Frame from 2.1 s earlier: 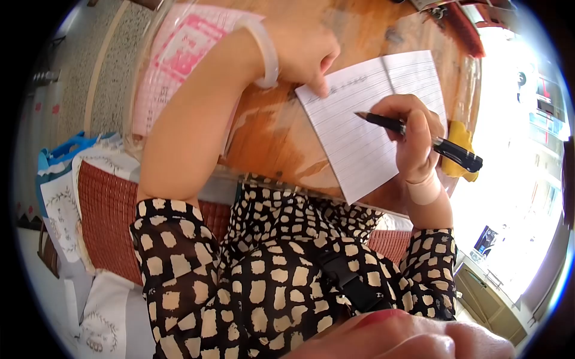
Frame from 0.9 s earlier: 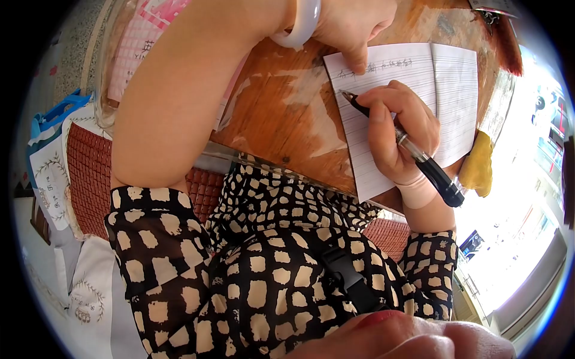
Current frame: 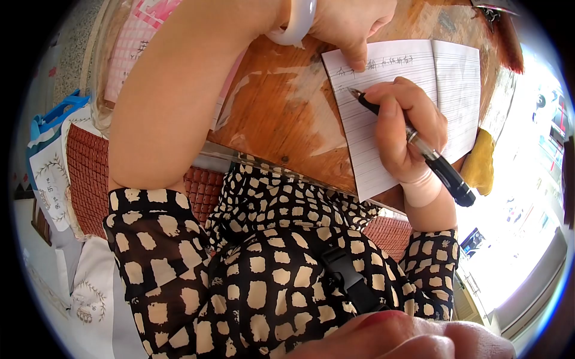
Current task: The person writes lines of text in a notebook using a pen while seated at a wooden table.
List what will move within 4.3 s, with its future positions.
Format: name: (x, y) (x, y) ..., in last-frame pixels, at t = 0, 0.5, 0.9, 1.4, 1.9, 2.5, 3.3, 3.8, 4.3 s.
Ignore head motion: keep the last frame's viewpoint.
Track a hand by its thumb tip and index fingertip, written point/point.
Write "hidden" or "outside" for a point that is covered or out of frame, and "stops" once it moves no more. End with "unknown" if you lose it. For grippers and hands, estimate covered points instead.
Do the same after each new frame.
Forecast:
black and silver pen: (413, 139) (413, 137) (413, 137) (414, 138) (415, 139) (418, 132) (419, 134) (420, 134) (425, 131)
right hand: (378, 100)/(377, 101) (378, 96)/(377, 97) (377, 97)/(376, 98) (378, 97)/(377, 99) (378, 97)/(376, 101) (384, 91)/(382, 95) (385, 93)/(382, 97) (385, 93)/(384, 97) (390, 92)/(388, 96)

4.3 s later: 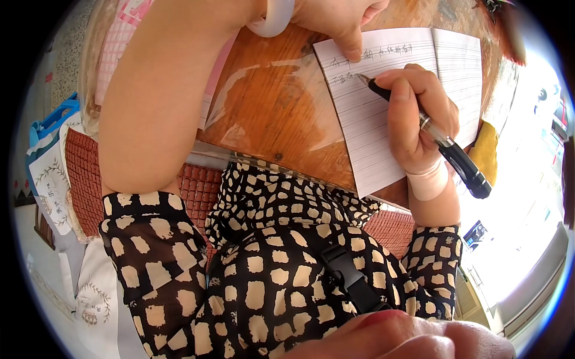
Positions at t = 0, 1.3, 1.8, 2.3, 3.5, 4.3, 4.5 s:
right hand: (388, 83)/(386, 87) (393, 80)/(390, 86) (387, 82)/(385, 86) (390, 80)/(387, 84) (396, 75)/(392, 82) (400, 75)/(397, 82) (402, 77)/(397, 81)

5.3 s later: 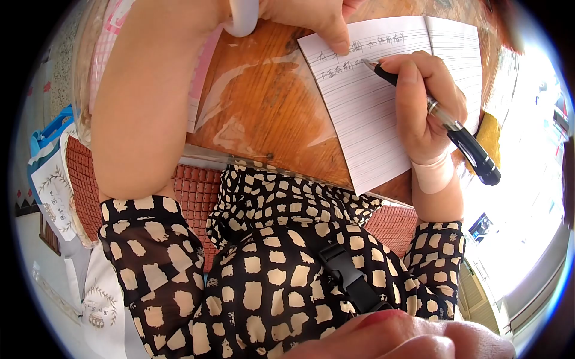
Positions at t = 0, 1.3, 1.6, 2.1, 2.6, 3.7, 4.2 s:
black and silver pen: (435, 109) (439, 108) (443, 109) (444, 111) (462, 71) (445, 110) (444, 109)
right hand: (398, 64)/(393, 68) (401, 64)/(395, 67) (403, 64)/(397, 67) (407, 62)/(400, 69) (443, 41)/(424, 48) (407, 67)/(403, 70) (405, 66)/(403, 70)

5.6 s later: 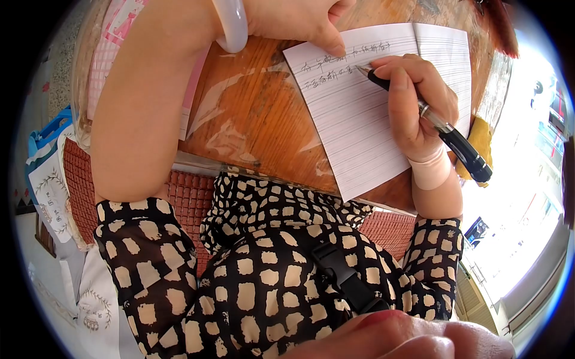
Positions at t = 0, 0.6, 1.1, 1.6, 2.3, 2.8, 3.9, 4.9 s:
black and silver pen: hidden (426, 111) (429, 111) (431, 109) (431, 110) (433, 108) (437, 106) (441, 104)

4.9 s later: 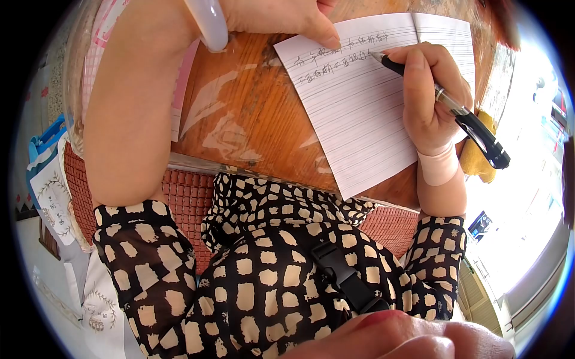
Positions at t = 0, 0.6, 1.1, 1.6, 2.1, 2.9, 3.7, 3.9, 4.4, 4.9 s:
black and silver pen: (443, 98) (444, 97) (442, 97) (444, 97) (448, 98) (452, 98) (456, 92) (457, 95) stops
left hand: (337, 42)/(304, 18) (335, 39)/(301, 18) (336, 41)/(302, 18) (337, 42)/(301, 18) (337, 39)/(299, 20) (338, 41)/(302, 19) (349, 34)/(306, 14) (351, 32)/(307, 12) (351, 34)/(309, 14) (335, 31)/(303, 11)
right hand: (404, 54)/(396, 58) (405, 54)/(399, 58) (406, 53)/(398, 56) (406, 53)/(398, 58) (410, 56)/(400, 60) (415, 55)/(404, 58) (436, 61)/(411, 62) (437, 62)/(412, 64) (435, 61)/(413, 60) (421, 55)/(408, 61)

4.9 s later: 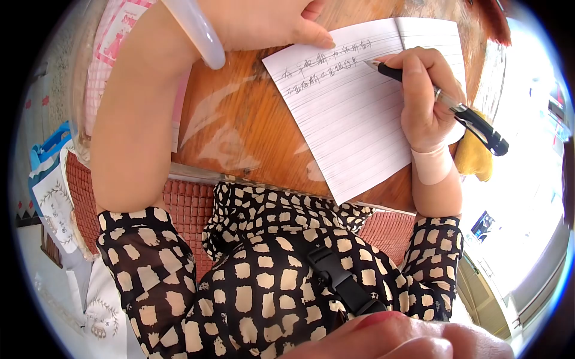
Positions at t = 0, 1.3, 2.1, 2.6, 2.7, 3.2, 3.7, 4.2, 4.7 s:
black and silver pen: (439, 96) (448, 72) (448, 70) (449, 63) (451, 63) (444, 73) (443, 75) (444, 86) (446, 96)
right hand: (405, 58)/(393, 65) (419, 40)/(401, 47) (427, 37)/(408, 41) (432, 32)/(411, 37) (435, 33)/(414, 38) (411, 44)/(397, 53) (409, 46)/(395, 53) (403, 52)/(395, 57) (403, 59)/(398, 65)

